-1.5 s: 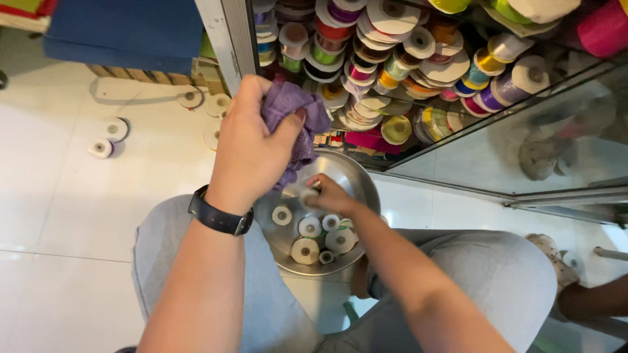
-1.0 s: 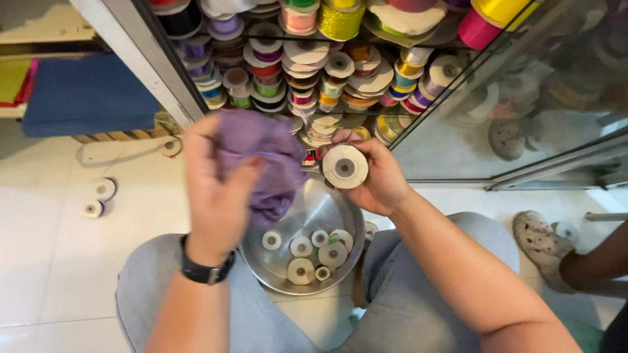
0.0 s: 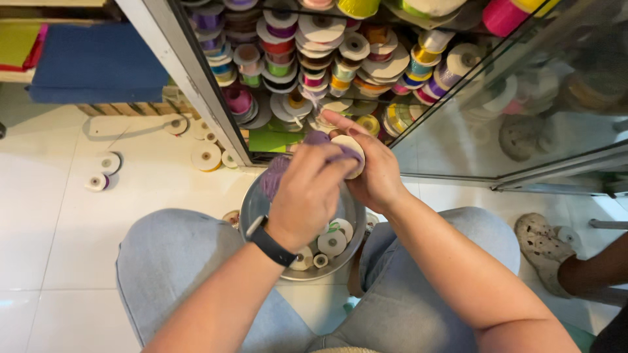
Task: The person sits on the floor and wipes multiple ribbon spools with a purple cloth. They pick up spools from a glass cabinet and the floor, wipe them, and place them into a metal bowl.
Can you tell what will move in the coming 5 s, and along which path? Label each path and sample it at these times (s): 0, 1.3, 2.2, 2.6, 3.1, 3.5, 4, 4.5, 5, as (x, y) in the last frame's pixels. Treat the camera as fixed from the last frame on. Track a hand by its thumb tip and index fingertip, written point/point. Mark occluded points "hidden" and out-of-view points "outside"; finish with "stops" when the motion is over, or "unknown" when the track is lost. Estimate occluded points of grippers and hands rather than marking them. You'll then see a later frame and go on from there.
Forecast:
purple cloth: (294, 162) (333, 179) (344, 172) (347, 175) (330, 169) (334, 181) (331, 173) (314, 165) (326, 201)
brown ribbon spool: (347, 155) (360, 144) (360, 147) (360, 148) (361, 155) (361, 160) (357, 168) (350, 150) (351, 156)
left hand: (340, 173)/(358, 170) (324, 147)/(314, 136) (346, 179)/(347, 162) (352, 186)/(346, 170) (341, 152)/(316, 147) (347, 164)/(325, 154) (348, 186)/(335, 162) (297, 125)/(306, 125) (319, 143)/(326, 138)
right hand: (350, 142)/(331, 120) (356, 142)/(343, 121) (360, 149)/(353, 130) (371, 137)/(370, 110) (347, 159)/(341, 133) (363, 149)/(360, 123) (352, 159)/(347, 133) (330, 180)/(385, 113) (325, 187)/(386, 102)

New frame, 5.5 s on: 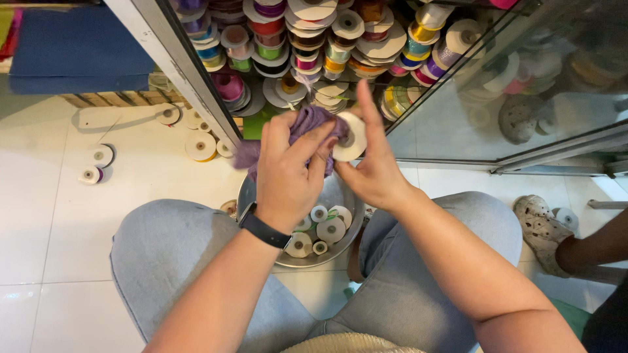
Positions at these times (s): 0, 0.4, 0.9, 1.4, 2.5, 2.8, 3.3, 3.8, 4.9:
purple cloth: (309, 127) (326, 132) (330, 134) (279, 140) (276, 145) (268, 144) (246, 141) (259, 127) (290, 142)
brown ribbon spool: (346, 136) (361, 130) (355, 128) (335, 147) (364, 106) stops
golden yellow ribbon spool: (319, 213) (319, 213) (319, 213) (319, 213) (319, 213) (319, 213) hidden hidden (315, 125)
left hand: (331, 145)/(333, 127) (348, 172)/(361, 162) (350, 170)/(360, 161) (292, 145)/(293, 140) (281, 147)/(289, 135) (273, 148)/(280, 132) (243, 125)/(247, 110) (264, 128)/(272, 113) (299, 126)/(301, 108)
right hand: (340, 157)/(366, 90) (351, 159)/(393, 82) (353, 164)/(380, 85) (328, 161)/(343, 136) (360, 148)/(371, 146) (355, 148)/(369, 133) (318, 222)/(304, 210) (310, 221)/(301, 214) (321, 109)/(301, 101)

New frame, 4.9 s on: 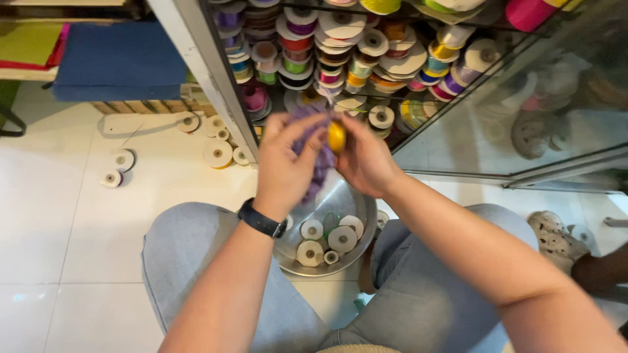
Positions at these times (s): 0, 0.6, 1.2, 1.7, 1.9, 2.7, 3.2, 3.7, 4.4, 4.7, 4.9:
purple cloth: (314, 152) (360, 150) (354, 164) (344, 184) (336, 179) (341, 170) (329, 173) (279, 150) (277, 147) (250, 156) hidden
golden yellow ribbon spool: (336, 136) (368, 157) (376, 152) (383, 133) (384, 130) (360, 157) (344, 176) (379, 118) (381, 114) stops
left hand: (323, 137)/(325, 120) (369, 167)/(377, 160) (368, 177)/(372, 170) (348, 154)/(350, 145) (332, 146)/(330, 134) (354, 169)/(359, 159) (339, 173)/(346, 164) (289, 141)/(289, 130) (284, 136)/(281, 126) (263, 124)/(250, 121) unknown
right hand: (342, 121)/(323, 113) (368, 143)/(363, 152) (380, 131)/(374, 141) (380, 128)/(396, 105) (360, 154)/(402, 89) (349, 175)/(373, 100) (328, 191)/(344, 128) (369, 125)/(393, 102) (319, 192)/(314, 184) (348, 239)/(329, 224) (339, 246)/(339, 231)

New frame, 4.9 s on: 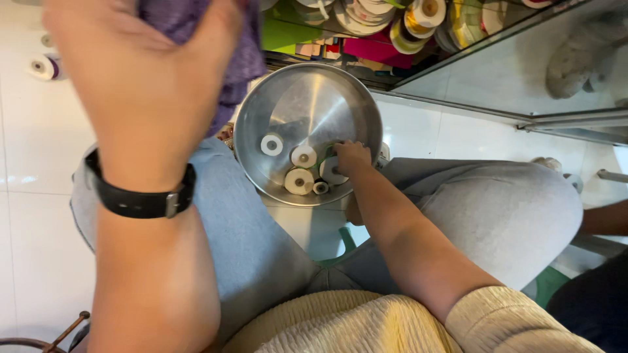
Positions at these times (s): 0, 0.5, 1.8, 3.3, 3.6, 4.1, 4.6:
purple cloth: hidden hidden (306, 105) (316, 132) (336, 142) (333, 134) (335, 135)
wide green ribbon spool: (333, 170) (325, 167) (367, 40) (361, 17) outside outside outside
right hand: (334, 174)/(335, 157) (329, 171)/(318, 152) (374, 99)/(428, 4) (395, 57)/(375, 85) (382, 68)/(370, 90) (367, 79)/(363, 104) (353, 82)/(351, 95)

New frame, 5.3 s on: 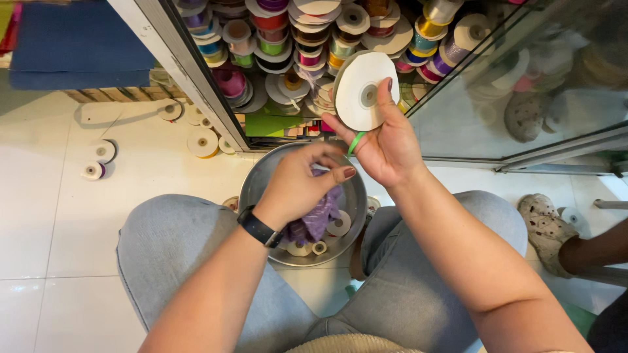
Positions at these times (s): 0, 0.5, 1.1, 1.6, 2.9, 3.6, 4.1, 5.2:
purple cloth: (316, 211) (320, 214) (298, 190) (284, 195) (293, 174) (298, 176) (296, 165) (265, 137)
wide green ribbon spool: (366, 92) (368, 93) (354, 107) (353, 126) (349, 123) (329, 124) (333, 125) (326, 133)
left hand: (355, 173)/(342, 153) (355, 181)/(352, 167) (318, 147)/(320, 148) (311, 151)/(312, 150) (316, 152)/(313, 150) (332, 158)/(315, 151) (352, 179)/(332, 153) (326, 150)/(327, 156)
right hand: (388, 83)/(357, 86) (391, 81)/(360, 83) (378, 93)/(341, 98) (373, 124)/(359, 120) (341, 132)/(343, 129) (333, 138)/(325, 129) (331, 143)/(328, 133) (336, 142)/(326, 139)

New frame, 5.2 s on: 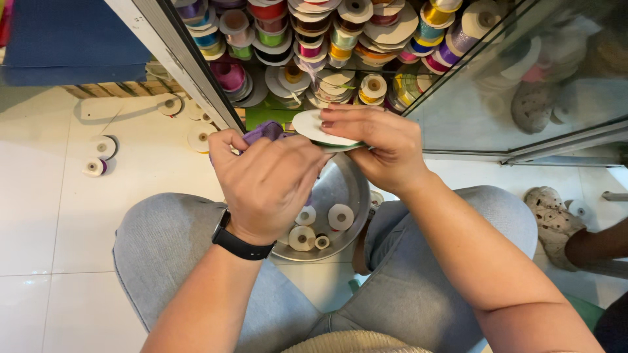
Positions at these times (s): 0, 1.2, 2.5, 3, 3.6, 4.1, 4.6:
purple cloth: (263, 135) (326, 144) (330, 154) (302, 146) (342, 154) (286, 163) (295, 203)
wide green ribbon spool: (327, 129) (328, 114) (318, 127) (323, 146) (343, 127) (335, 139) (342, 86)
left hand: (327, 148)/(328, 155) (335, 155)/(354, 149) (330, 160)/(336, 142) (295, 131)/(295, 109) (345, 163)/(352, 143) (334, 185)/(344, 168) (288, 199)/(294, 192)
right hand: (337, 139)/(327, 136) (366, 111)/(333, 93) (350, 125)/(326, 105) (346, 120)/(310, 112) (363, 116)/(319, 121) (343, 124)/(319, 122) (349, 87)/(351, 98)

